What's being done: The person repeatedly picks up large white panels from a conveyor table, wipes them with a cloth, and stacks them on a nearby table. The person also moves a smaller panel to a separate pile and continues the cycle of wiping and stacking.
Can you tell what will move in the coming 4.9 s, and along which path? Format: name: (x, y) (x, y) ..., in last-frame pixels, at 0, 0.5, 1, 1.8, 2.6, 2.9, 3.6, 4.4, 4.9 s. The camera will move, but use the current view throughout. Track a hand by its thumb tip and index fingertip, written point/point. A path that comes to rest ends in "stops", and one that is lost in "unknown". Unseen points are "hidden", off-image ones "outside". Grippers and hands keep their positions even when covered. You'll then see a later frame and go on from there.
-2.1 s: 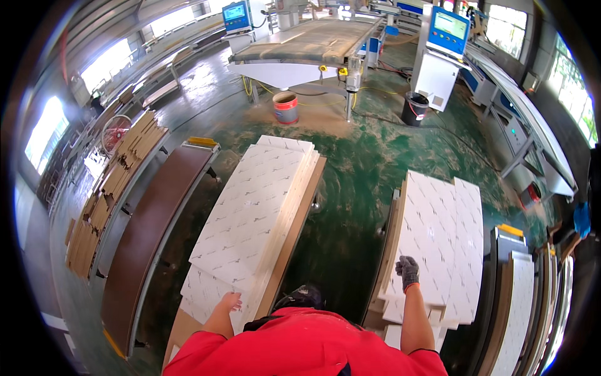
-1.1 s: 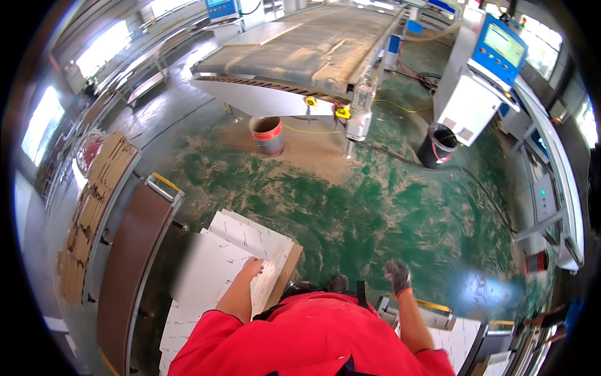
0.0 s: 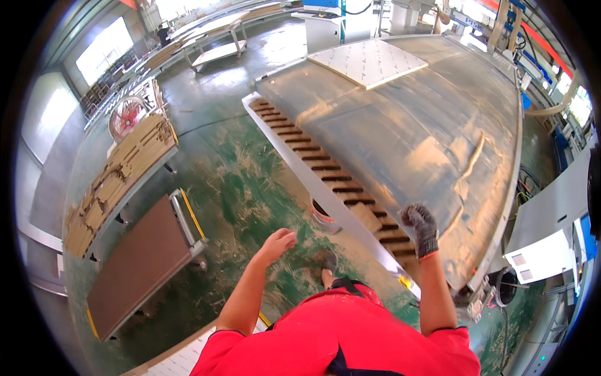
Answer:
large white panel with printed protective film: (370, 60) (370, 60) (358, 61) (343, 64) (314, 88) (302, 95) (299, 105) (292, 105) (303, 105)
left hand: (293, 233)/(294, 236) (266, 105)/(269, 108) (317, 62)/(311, 59) (290, 74)/(288, 73) (280, 135)/(283, 142) (281, 137)/(285, 145) (266, 150)/(272, 155) (230, 170)/(236, 171) (224, 161)/(231, 172)
right hand: (411, 208)/(407, 212) (365, 98)/(371, 97) (371, 100)/(378, 101) (346, 115)/(354, 116) (301, 157)/(308, 148) (310, 120)/(316, 114) (299, 124)/(306, 106) (358, 105)/(359, 93) (354, 105)/(357, 92)

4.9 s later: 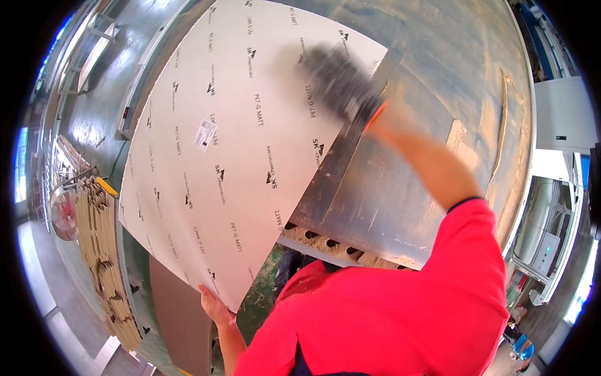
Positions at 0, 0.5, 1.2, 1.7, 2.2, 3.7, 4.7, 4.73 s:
large white panel with printed protective film: (225, 141) (223, 140) (211, 150) (211, 148) (208, 152) (177, 189) (170, 230) (173, 233)
left hand: (199, 287)/(210, 274) (196, 286)/(207, 274) (176, 262)/(178, 260) (175, 265)/(180, 262) (178, 266)/(178, 264) (188, 259)/(188, 259) (181, 280)/(196, 265) (181, 280)/(196, 265)
right hand: (316, 92)/(311, 61) (300, 125)/(286, 91) (311, 34)/(343, 25) (345, 61)/(368, 45) (244, 21)/(271, 6) (145, 299)/(131, 291) (136, 222)/(123, 222) (140, 225)/(127, 226)

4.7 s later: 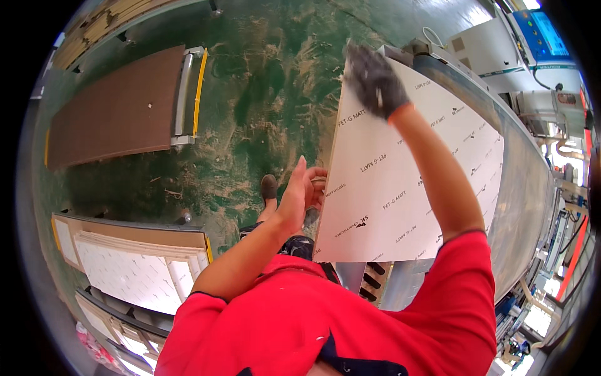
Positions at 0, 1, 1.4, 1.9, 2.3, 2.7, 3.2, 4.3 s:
large white panel with printed protective film: (408, 169) (429, 189) (421, 202) (412, 208) (414, 210) (382, 201) (378, 180) (345, 167)
left hand: (300, 157)/(331, 175) (333, 169)/(334, 168) (331, 193)/(330, 189) (330, 211)/(336, 202) (313, 215)/(318, 204) (236, 194)/(246, 188) (227, 183)/(239, 179) (218, 198)/(219, 204)
right hand: (355, 79)/(351, 55) (343, 238)/(368, 225) (326, 286)/(330, 278) (259, 278)/(273, 269) (391, 271)/(411, 270) (428, 255)/(445, 254) (476, 196)/(484, 194) (482, 122)/(482, 126)

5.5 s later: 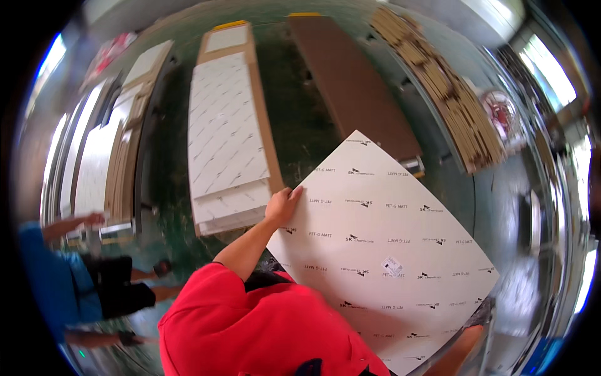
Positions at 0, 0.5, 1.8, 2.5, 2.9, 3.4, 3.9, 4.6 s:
large white panel with printed protective film: (377, 254) (383, 276) (336, 292) (344, 275) (354, 277) (360, 279) (349, 271) (357, 271)
left hand: (300, 189)/(293, 199) (264, 285)/(269, 286) (273, 371)/(276, 360) outside/(260, 373) outside/(250, 375) (229, 368)/(228, 354) (219, 355)/(223, 339) (213, 341)/(214, 324)
right hand: (493, 291)/(491, 287) (499, 239)/(493, 231) (447, 104)/(427, 105) (435, 108)/(419, 111) (439, 141)/(426, 143) (458, 189)/(449, 182) (440, 203)/(434, 196) (451, 226)/(448, 217)

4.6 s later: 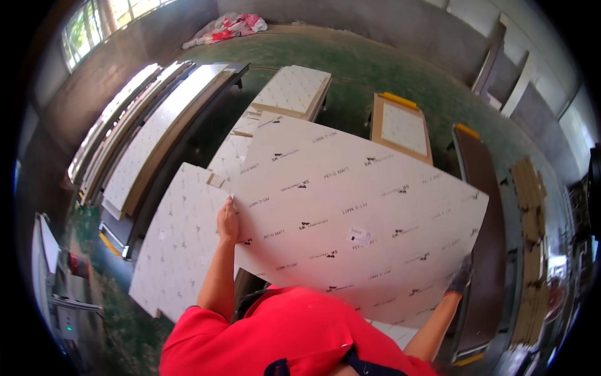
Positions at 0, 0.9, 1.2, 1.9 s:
large white panel with printed protective film: (357, 226) (343, 236) (329, 252) (317, 296)
left hand: (228, 199)/(235, 204) (219, 206)/(230, 208) (203, 252)/(216, 251) (199, 326)/(212, 325)
right hand: (465, 258)/(465, 252) (472, 264)/(468, 259) (471, 241)/(466, 236) (463, 223)/(453, 218)

